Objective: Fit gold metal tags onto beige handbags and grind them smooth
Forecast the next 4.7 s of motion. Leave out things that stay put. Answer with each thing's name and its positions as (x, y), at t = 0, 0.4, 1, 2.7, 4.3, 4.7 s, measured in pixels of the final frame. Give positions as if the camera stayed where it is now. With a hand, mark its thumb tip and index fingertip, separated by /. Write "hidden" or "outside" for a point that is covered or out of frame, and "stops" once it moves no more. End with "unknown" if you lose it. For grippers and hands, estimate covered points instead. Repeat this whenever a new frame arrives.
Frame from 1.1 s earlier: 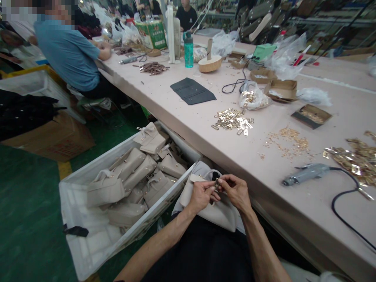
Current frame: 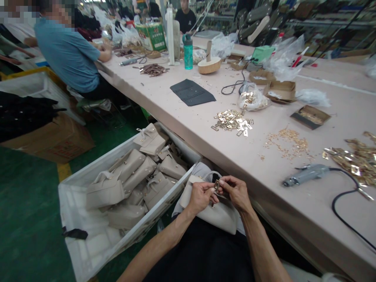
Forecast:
grey corded rotary tool: (306, 175) (306, 175) (306, 175) hidden (357, 175) (358, 176)
beige handbag: (213, 207) (213, 207) (213, 208) (215, 203) (217, 199) (218, 200)

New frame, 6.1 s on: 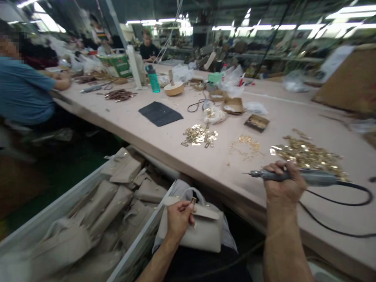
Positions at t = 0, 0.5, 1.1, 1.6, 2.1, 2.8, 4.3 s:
grey corded rotary tool: (297, 177) (238, 194) (229, 196) (226, 198) (275, 184) (287, 166) (288, 167)
beige handbag: (193, 225) (191, 230) (191, 231) (191, 233) (190, 225) (189, 221) (189, 221)
right hand: (283, 166)/(285, 170) (219, 187)/(222, 191) (210, 189)/(213, 193) (203, 195)/(209, 207) (265, 180)/(264, 183) (285, 153)/(286, 158) (287, 153)/(287, 159)

